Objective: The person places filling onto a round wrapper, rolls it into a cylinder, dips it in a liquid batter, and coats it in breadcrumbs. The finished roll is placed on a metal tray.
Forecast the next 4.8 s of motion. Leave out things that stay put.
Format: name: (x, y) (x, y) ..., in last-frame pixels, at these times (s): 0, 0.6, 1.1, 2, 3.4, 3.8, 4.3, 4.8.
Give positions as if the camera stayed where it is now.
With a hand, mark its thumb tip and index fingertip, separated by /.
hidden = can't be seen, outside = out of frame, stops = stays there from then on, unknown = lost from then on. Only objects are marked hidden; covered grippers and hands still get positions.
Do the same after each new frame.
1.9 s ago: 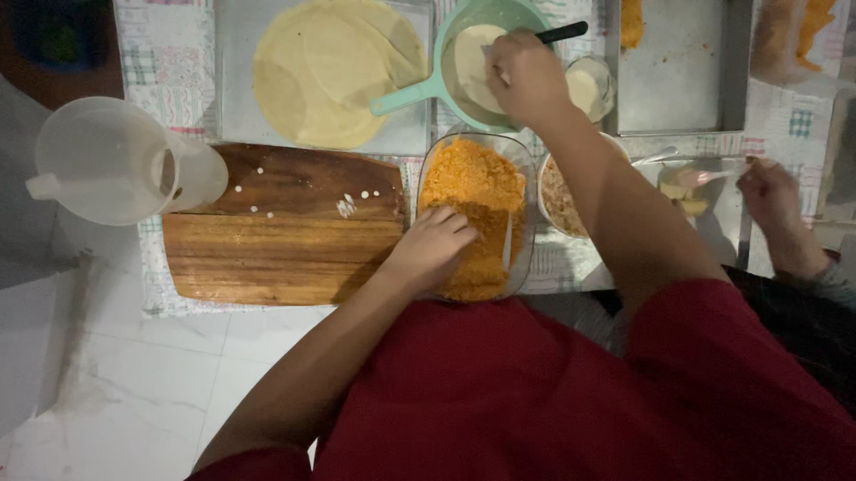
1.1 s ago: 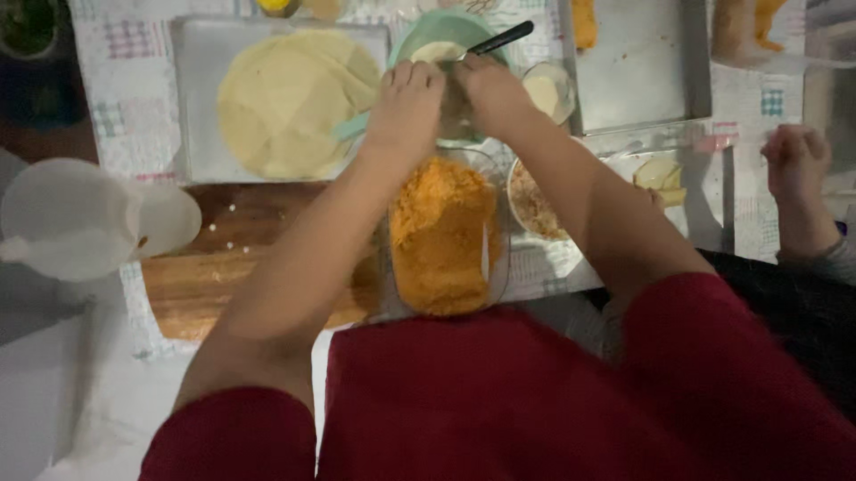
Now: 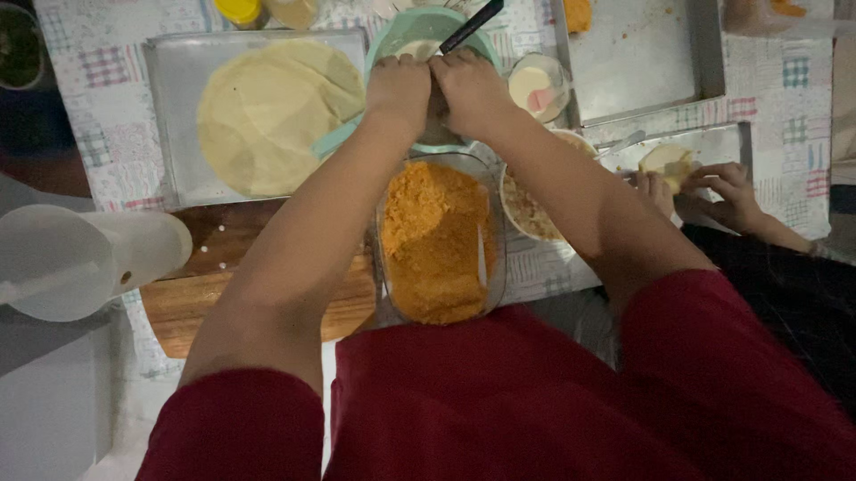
filled wrapper roll: hidden hidden hidden (437, 126) (447, 177) (446, 268) (448, 264) (450, 278)
left hand: (411, 109)/(415, 82) (412, 129)/(414, 101) (412, 130)/(408, 100) (410, 129)/(416, 103) (415, 192)/(419, 159) (422, 274)/(428, 253) (429, 268)/(420, 244) (432, 258)/(427, 241)
right hand: (449, 115)/(437, 77) (446, 128)/(434, 91) (445, 127)/(428, 82) (446, 128)/(436, 96) (463, 178)/(455, 152) (441, 268)/(441, 247) (464, 254)/(456, 230) (463, 250)/(450, 240)

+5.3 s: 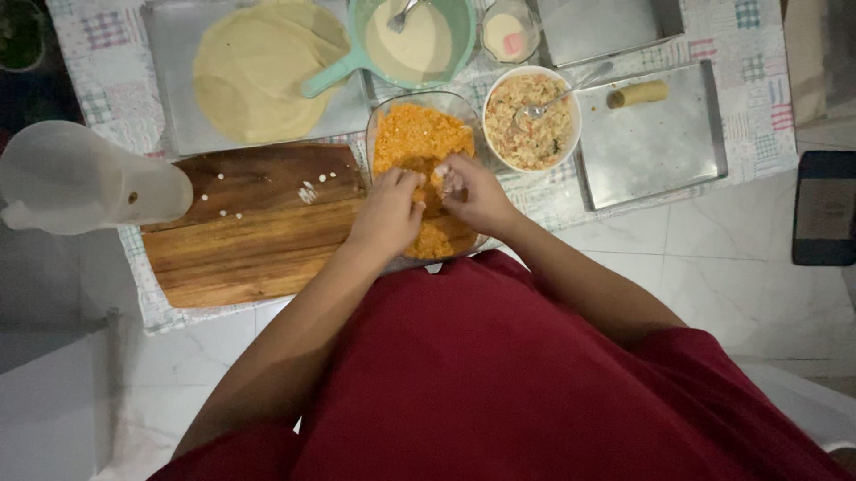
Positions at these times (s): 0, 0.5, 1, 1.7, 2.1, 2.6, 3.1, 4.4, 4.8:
left hand: (420, 206)/(417, 179) (421, 190)/(408, 168) (420, 191)/(420, 176) (419, 206)/(422, 173) (419, 225)/(419, 195) (417, 185)/(403, 170) (417, 210)/(419, 193) (423, 213)/(420, 175) (420, 209)/(423, 170)
right hand: (445, 197)/(447, 183) (439, 191)/(437, 171) (452, 180)/(447, 176) (447, 204)/(441, 177) (451, 215)/(448, 192) (452, 183)/(440, 171) (467, 202)/(447, 184) (448, 219)/(435, 184) (449, 213)/(437, 174)

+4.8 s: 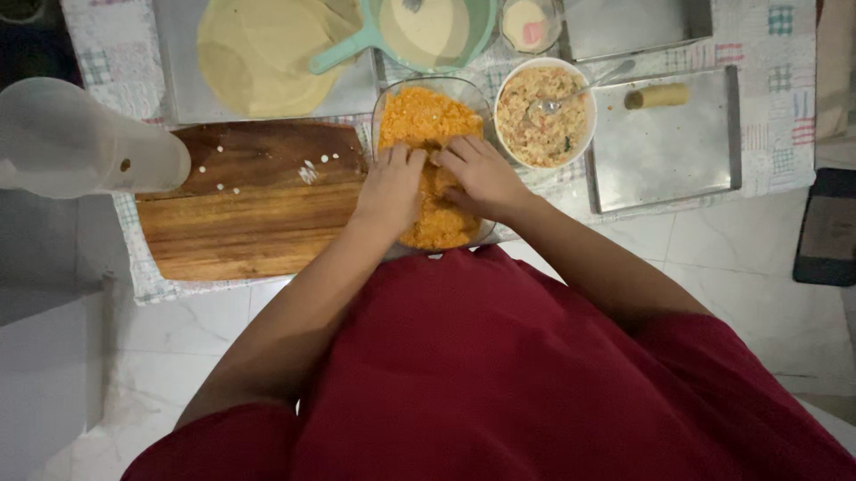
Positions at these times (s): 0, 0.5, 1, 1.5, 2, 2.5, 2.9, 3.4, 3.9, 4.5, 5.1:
filled wrapper roll: (435, 183) (435, 179) (447, 175) (444, 170) (461, 167) (464, 174) (447, 175) (438, 182) stops
left hand: (416, 196)/(421, 155) (416, 234)/(423, 208) (431, 192)/(423, 157) (427, 182)/(424, 143) (445, 208)/(463, 174) (458, 189)/(455, 163) (436, 175)/(429, 154) (406, 158)/(392, 151) (415, 153)/(407, 141) (413, 192)/(421, 163) (414, 191)/(411, 155)
right hand: (445, 201)/(435, 160) (462, 216)/(451, 201) (452, 187)/(453, 173) (462, 185)/(459, 170) (500, 127)/(455, 137) (514, 115)/(470, 145) (483, 150)/(461, 145) (449, 157)/(439, 150) (450, 159)/(435, 141) (451, 206)/(440, 166) (459, 185)/(445, 159)

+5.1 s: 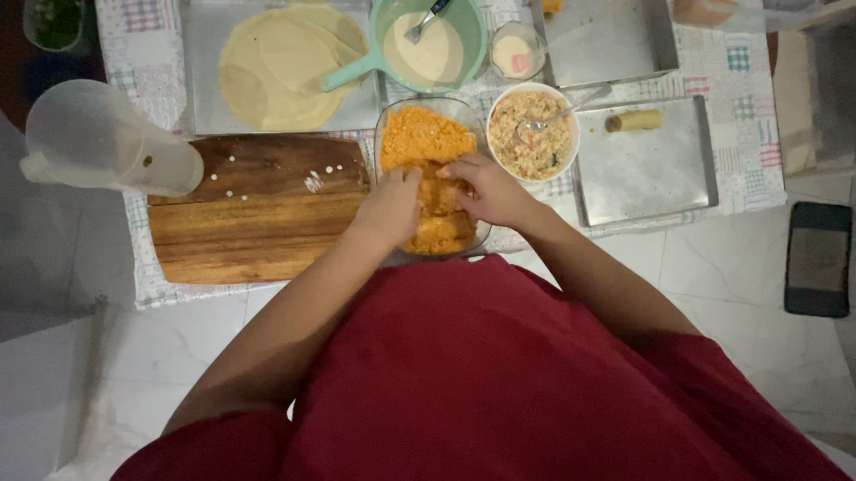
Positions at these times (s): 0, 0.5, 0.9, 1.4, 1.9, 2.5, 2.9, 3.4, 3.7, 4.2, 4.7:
left hand: (414, 206)/(412, 173) (413, 180)/(409, 155) (416, 150)/(399, 120) (416, 188)/(405, 151) (433, 181)/(430, 168) (419, 181)/(423, 165) (407, 180)/(413, 167) (402, 186)/(423, 164) (408, 179)/(418, 156) (416, 182)/(411, 166) (447, 186)/(441, 178)
right hand: (456, 200)/(444, 176) (446, 188)/(440, 175) (459, 140)/(443, 117) (442, 133)/(421, 115) (461, 177)/(446, 146) (464, 179)/(452, 167) (457, 185)/(458, 168) (448, 192)/(453, 170) (451, 185)/(451, 171) (456, 175)/(452, 156) (447, 179)/(453, 149)

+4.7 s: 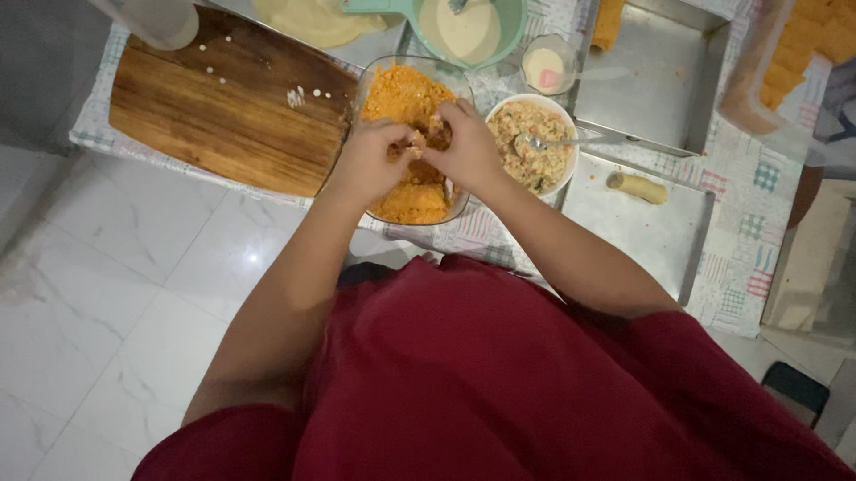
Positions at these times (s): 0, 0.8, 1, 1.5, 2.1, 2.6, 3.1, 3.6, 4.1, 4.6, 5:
breadcrumb-coated roll: (413, 200) (413, 200) (413, 200) (413, 200) (413, 191) (412, 180) stops
left hand: (415, 153)/(413, 142) (394, 146)/(390, 133) (400, 147)/(398, 141) (396, 161)/(406, 143) (388, 201)/(403, 162) (386, 196)/(394, 158) (394, 219)/(392, 202) (399, 215)/(403, 195) (395, 214)/(401, 199) (374, 207)/(396, 194) (367, 210)/(390, 203)
right hand: (423, 150)/(440, 123) (440, 138)/(430, 122) (438, 146)/(423, 127) (434, 158)/(424, 137) (426, 210)/(428, 171) (428, 198)/(433, 169) (427, 215)/(423, 192) (428, 218)/(412, 190) (426, 222)/(415, 199) (426, 219)/(419, 201) (421, 215)/(414, 197)

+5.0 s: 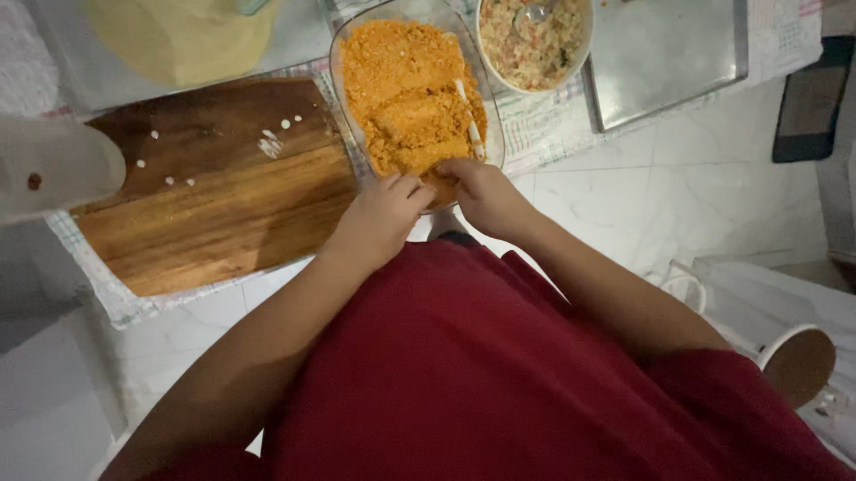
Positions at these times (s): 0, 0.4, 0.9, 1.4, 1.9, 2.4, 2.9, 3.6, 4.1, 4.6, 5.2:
filled wrapper roll: (417, 118) (417, 118) (417, 118) (417, 118) (428, 133) (434, 139) (428, 136) (415, 137) (405, 133) (414, 133) (421, 129)
left hand: (412, 216)/(429, 196) (422, 217)/(433, 188) (418, 204)/(435, 183) (402, 154)/(415, 128) (403, 149)/(409, 110) (402, 154)/(398, 108) (390, 156)/(391, 115) (369, 140)/(376, 115) (366, 126)/(369, 103) (378, 136)/(370, 123) (387, 124)/(375, 101)
right hand: (463, 185)/(441, 170) (459, 183)/(441, 172) (457, 183)/(444, 176) (455, 143)/(443, 113) (450, 142)/(432, 102) (459, 150)/(432, 112) (455, 143)/(433, 107) (447, 126)/(435, 106) (432, 148)/(400, 116) (448, 131)/(418, 104) (448, 114)/(418, 88)

